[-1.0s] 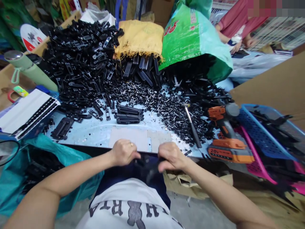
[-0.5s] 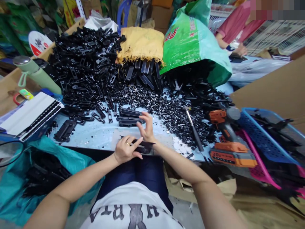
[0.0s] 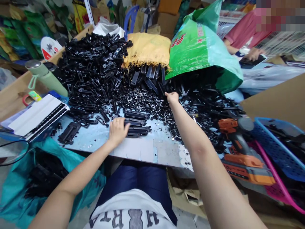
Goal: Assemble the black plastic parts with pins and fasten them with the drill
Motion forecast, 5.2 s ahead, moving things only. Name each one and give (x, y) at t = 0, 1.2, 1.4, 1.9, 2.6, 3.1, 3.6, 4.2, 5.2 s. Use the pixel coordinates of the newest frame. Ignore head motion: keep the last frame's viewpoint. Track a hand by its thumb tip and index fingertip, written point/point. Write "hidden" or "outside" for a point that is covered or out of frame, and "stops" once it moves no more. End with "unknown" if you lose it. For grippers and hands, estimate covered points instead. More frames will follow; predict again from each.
black plastic cover piece: (166, 95) (157, 137) (153, 146) (154, 149) (147, 149) (145, 155) (138, 144) (139, 150) (143, 145)
black plastic slotted arm: hidden (136, 139) (142, 138) (141, 140) (138, 146) (131, 146) (125, 146) (122, 147) (136, 151)
black plastic lever: hidden hidden hidden hidden hidden hidden (155, 151) (151, 153) (163, 154)
left hand: (129, 126)/(126, 121) (138, 142)/(140, 136) (141, 141)/(142, 132) (143, 144)/(147, 136) (140, 148)/(139, 136) (142, 153)/(150, 152) (143, 148)/(145, 142) (147, 160)/(144, 149) (130, 135)/(133, 135)
right hand: (166, 94)/(168, 95) (154, 131)/(153, 125) (153, 138)/(149, 129) (150, 145)/(146, 134) (167, 128)/(166, 121) (201, 104)/(199, 102) (160, 150)/(162, 146) (151, 158)/(153, 154) (164, 126)/(164, 125)

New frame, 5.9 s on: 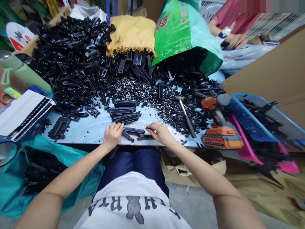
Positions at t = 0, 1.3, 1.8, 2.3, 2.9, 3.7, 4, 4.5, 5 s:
black plastic cover piece: (134, 130) (136, 145) (139, 153) (138, 141) (122, 122) (117, 124) stops
black plastic lever: (149, 137) (158, 139) hidden hidden hidden hidden hidden hidden hidden
black plastic cover piece: (160, 92) (160, 92) (160, 92) (160, 92) (155, 89) (144, 122) (147, 131) (145, 127) (145, 132)
black plastic slotted arm: hidden hidden hidden hidden hidden hidden (100, 97) (131, 131) (137, 131)
left hand: (122, 130)/(125, 125) (126, 135)/(121, 139) (129, 146)/(123, 148) (137, 153)/(139, 140) (116, 120)/(114, 114) (105, 101)/(101, 98) (102, 101)/(101, 99) (132, 135)/(135, 129) (139, 132)/(141, 125)
right hand: (146, 129)/(144, 129) (133, 149)/(139, 137) (146, 156)/(152, 150) (127, 128)/(123, 122) (144, 91)/(150, 83) (145, 127)/(148, 116) (149, 138)/(149, 128) (144, 129)/(141, 123) (144, 135)/(142, 124)

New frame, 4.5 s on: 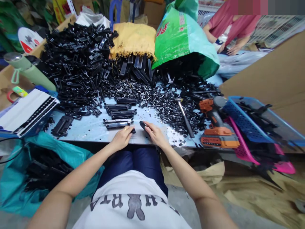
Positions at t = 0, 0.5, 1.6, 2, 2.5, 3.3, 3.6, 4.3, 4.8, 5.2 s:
black plastic cover piece: (145, 128) (145, 132) (144, 132) (143, 133) (144, 133) (144, 134) (147, 135) (134, 133) (136, 133) (136, 135)
black plastic slotted arm: (132, 131) (137, 130) (136, 139) (137, 141) (138, 142) (137, 141) (138, 141) (129, 136) (122, 133) (122, 134)
left hand: (132, 135)/(135, 128) (139, 131)/(142, 125) (136, 134)/(136, 129) (136, 132)/(136, 131) (139, 131)/(135, 133) (136, 130)/(136, 132) (138, 130)/(137, 128) (133, 134)/(136, 131) (140, 135)/(142, 132) (146, 144)/(142, 134)
right hand: (145, 129)/(141, 123) (144, 134)/(142, 123) (141, 137)/(141, 131) (142, 139)/(141, 132) (142, 138)/(140, 132) (142, 138)/(140, 132) (153, 119)/(153, 115) (194, 91)/(197, 92) (154, 136)/(157, 132) (151, 141)/(152, 138)

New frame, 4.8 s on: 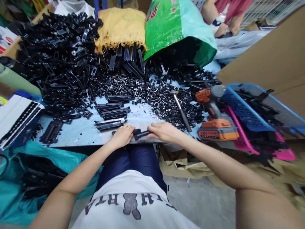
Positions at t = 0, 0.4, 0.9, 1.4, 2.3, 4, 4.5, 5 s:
black plastic cover piece: (130, 132) (129, 134) (132, 129) (132, 129) (131, 130) (123, 143) hidden hidden
black plastic slotted arm: (115, 134) (114, 134) (124, 138) (124, 138) (123, 139) hidden hidden hidden
black plastic lever: (144, 134) (142, 138) (149, 132) (152, 133) (147, 135) hidden hidden hidden
left hand: (133, 134)/(136, 130) (140, 142)/(136, 132) (142, 115)/(142, 110) (130, 108)/(130, 108) (121, 128)/(120, 130) (123, 158)/(121, 135) (131, 115)/(123, 104) (130, 108)/(121, 99)
right hand: (148, 133)/(151, 129) (145, 140)/(147, 136) (148, 136)/(151, 132) (152, 110)/(150, 110) (144, 127)/(142, 128) (139, 127)/(143, 117) unknown

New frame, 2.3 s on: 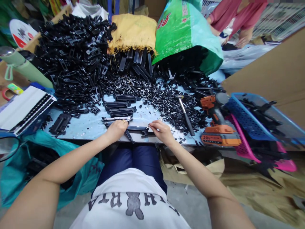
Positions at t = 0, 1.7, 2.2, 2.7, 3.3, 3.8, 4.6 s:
orange cordless drill: (218, 118) (218, 118) hidden hidden (119, 76) (124, 85) (125, 99)
black plastic cover piece: (136, 128) (129, 139) hidden hidden hidden hidden hidden
left hand: (127, 125)/(126, 127) (129, 152)/(128, 131) (138, 113)/(130, 103) (137, 107)/(128, 98) (140, 110)/(131, 99) (140, 110)/(131, 99) (135, 124)/(129, 111)
right hand: (150, 126)/(148, 127) (147, 124)/(151, 115) unknown

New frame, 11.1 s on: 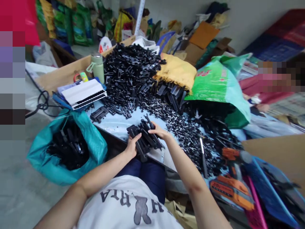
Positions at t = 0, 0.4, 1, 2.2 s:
bunch of black plastic assemblies: (144, 138) (74, 146) (72, 141) (72, 141)
left hand: (140, 133)/(141, 132) (62, 140)/(69, 140) (88, 125)/(79, 120) (138, 108)/(133, 103)
right hand: (148, 132)/(146, 124) (70, 150)/(83, 130) (110, 139)/(110, 131) (150, 151)/(152, 144)

